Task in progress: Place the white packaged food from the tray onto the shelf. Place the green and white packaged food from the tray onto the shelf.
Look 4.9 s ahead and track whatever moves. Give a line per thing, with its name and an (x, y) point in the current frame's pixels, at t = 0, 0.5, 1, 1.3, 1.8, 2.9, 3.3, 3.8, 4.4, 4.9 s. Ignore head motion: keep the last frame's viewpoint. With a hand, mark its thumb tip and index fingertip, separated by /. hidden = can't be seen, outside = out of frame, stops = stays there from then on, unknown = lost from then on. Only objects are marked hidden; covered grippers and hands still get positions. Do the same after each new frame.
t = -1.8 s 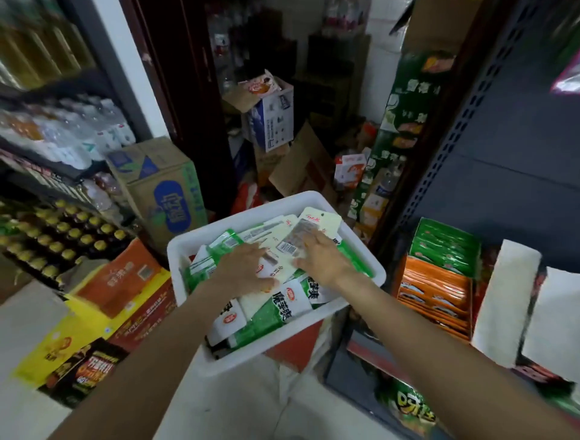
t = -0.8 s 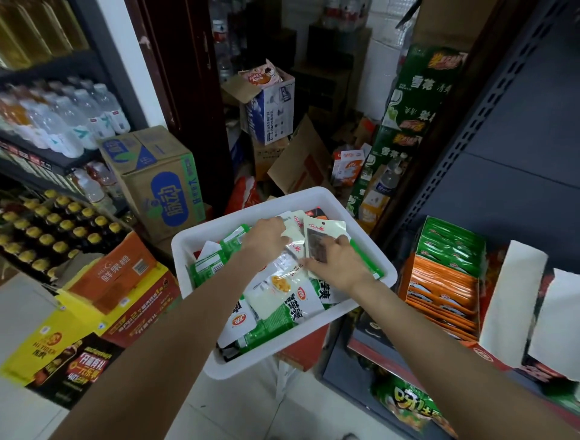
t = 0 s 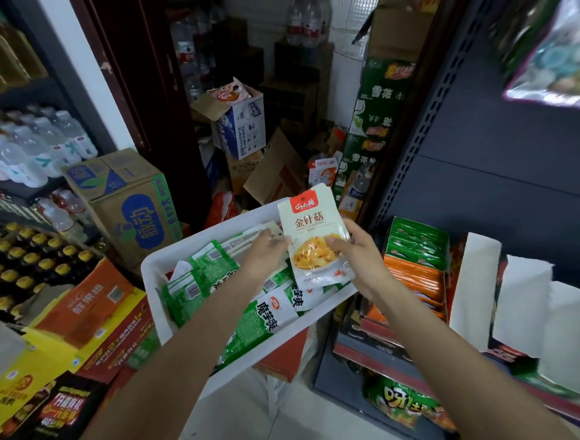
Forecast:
white enoki mushroom snack packets: (314, 238) (480, 263) outside outside outside outside stops
green and white konjac snack packets: hidden hidden hidden hidden hidden hidden (227, 269) (234, 270) (242, 278) (255, 265)
left hand: (288, 237)/(277, 229) (455, 255)/(454, 248) outside outside outside (501, 284)/(502, 272) (280, 270)/(269, 256) (248, 291)/(232, 254) (217, 291)/(204, 297) (234, 253)/(237, 265)
right hand: (325, 239)/(322, 223) (501, 278)/(500, 264) outside outside outside (551, 295)/(530, 271) (323, 268)/(318, 243) (265, 283)/(266, 259) (267, 283)/(272, 276) (274, 269)/(273, 263)

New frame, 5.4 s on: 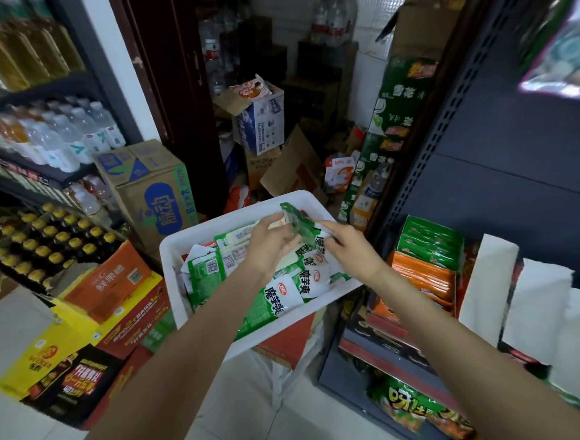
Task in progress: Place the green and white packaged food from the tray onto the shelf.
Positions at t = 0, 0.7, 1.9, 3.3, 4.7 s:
green and white konjac snack packets: (304, 227) (553, 263) outside outside hidden
white enoki mushroom snack packets: (279, 240) (279, 240) hidden hidden (264, 252)
left hand: (296, 230)/(287, 214) (514, 271)/(506, 248) outside outside (252, 277)/(248, 246)
right hand: (325, 236)/(310, 218) outside/(564, 265) outside outside (281, 263)/(288, 240)

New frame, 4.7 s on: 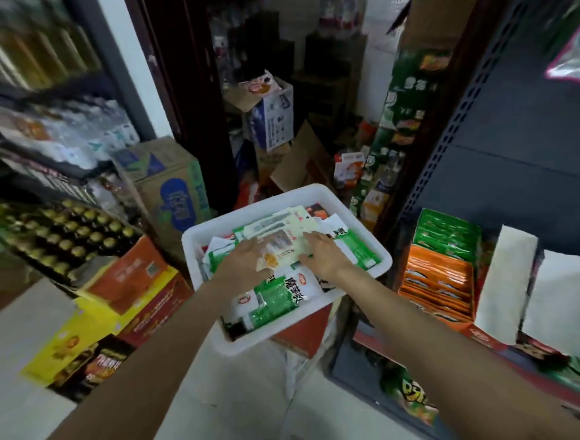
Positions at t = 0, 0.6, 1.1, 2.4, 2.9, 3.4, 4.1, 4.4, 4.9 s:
white enoki mushroom snack packets: (283, 243) (289, 242) (312, 213) outside outside outside outside stops
left hand: (271, 268)/(267, 237) (273, 251)/(265, 229) (301, 208)/(297, 209) outside outside outside (527, 265)/(527, 259) (336, 247)/(336, 238) (288, 277)/(287, 248)
right hand: (299, 254)/(305, 232) (315, 235)/(317, 234) (335, 210)/(363, 210) outside outside outside (568, 280)/(549, 264) (382, 252)/(380, 234) (308, 271)/(317, 239)

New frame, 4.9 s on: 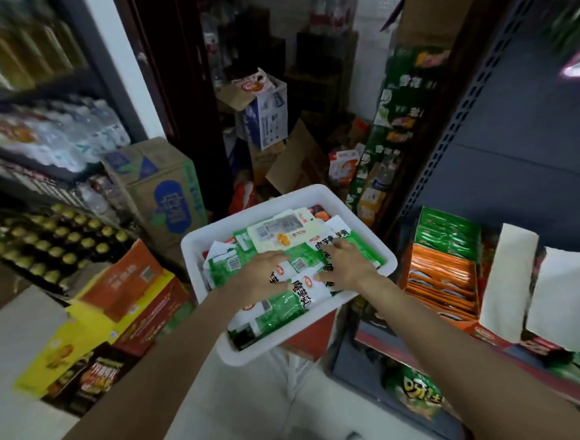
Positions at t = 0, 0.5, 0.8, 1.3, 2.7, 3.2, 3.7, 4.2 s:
green and white konjac snack packets: (306, 272) (307, 275) (312, 264) (361, 245) outside outside outside outside
left hand: (293, 283)/(291, 252) (303, 293)/(286, 258) (309, 279)/(303, 247) (356, 255)/(362, 220) outside outside outside outside
right hand: (314, 275)/(321, 242) (329, 276)/(335, 266) (332, 253)/(337, 254) (385, 233)/(385, 226) outside outside outside outside

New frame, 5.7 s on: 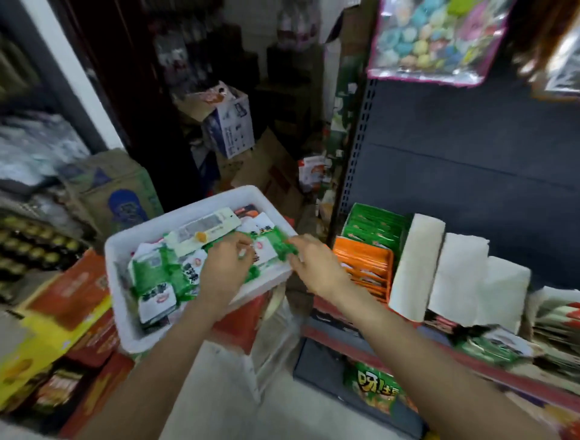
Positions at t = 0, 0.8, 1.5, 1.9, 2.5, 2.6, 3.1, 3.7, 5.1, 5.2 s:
green and white konjac snack packets: (258, 252) (249, 247) (262, 204) (292, 209) (446, 254) (477, 260) (532, 278) (535, 304) (519, 330) (519, 328)
left hand: (247, 248)/(250, 241) (219, 252)/(234, 246) (257, 206)/(258, 215) (281, 211)/(281, 212) (438, 274)/(445, 251) (457, 279)/(470, 263) (508, 289)/(502, 279) (520, 343)/(503, 317) (497, 329)/(493, 320) (498, 329)/(487, 310)
right hand: (293, 254)/(287, 242) (257, 250)/(268, 228) (288, 209)/(279, 205) (314, 225)/(317, 212) (451, 237)/(446, 242) (469, 249)/(465, 247) (567, 265)/(569, 264) (556, 288)/(577, 309) (525, 328)/(529, 337) (526, 326)/(540, 343)

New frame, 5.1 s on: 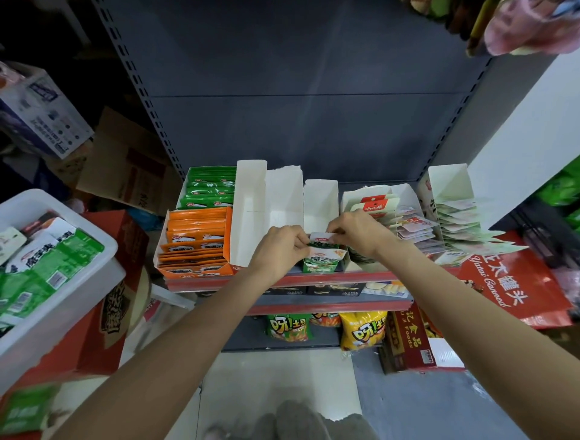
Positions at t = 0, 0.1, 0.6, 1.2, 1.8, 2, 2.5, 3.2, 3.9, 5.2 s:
green and white konjac snack packets: (324, 240) (322, 239) (322, 244) (316, 254) (316, 254) (316, 254) (316, 254) (316, 254) (316, 254) hidden
white enoki mushroom snack packet: (9, 243) (9, 243) (9, 243) (9, 243) (9, 243) (2, 259) outside (31, 213) (276, 181) (274, 196)
green and white konjac snack packet: (74, 239) (74, 239) (74, 239) (74, 239) (74, 239) (74, 239) (80, 246) (47, 228) (317, 191) (323, 244)
left hand: (308, 247)/(307, 240) (309, 247)/(302, 233) (312, 250)/(308, 224) (249, 208)/(256, 204) outside outside outside outside (251, 189)/(247, 185) (254, 192)/(250, 192)
right hand: (331, 236)/(335, 243) (331, 234)/(342, 245) (327, 238)/(326, 238) (282, 203)/(273, 200) (4, 268)/(12, 238) (12, 278)/(37, 243) (34, 271)/(43, 241) (14, 225)/outside (319, 187)/(318, 175) (323, 234)/(316, 234)

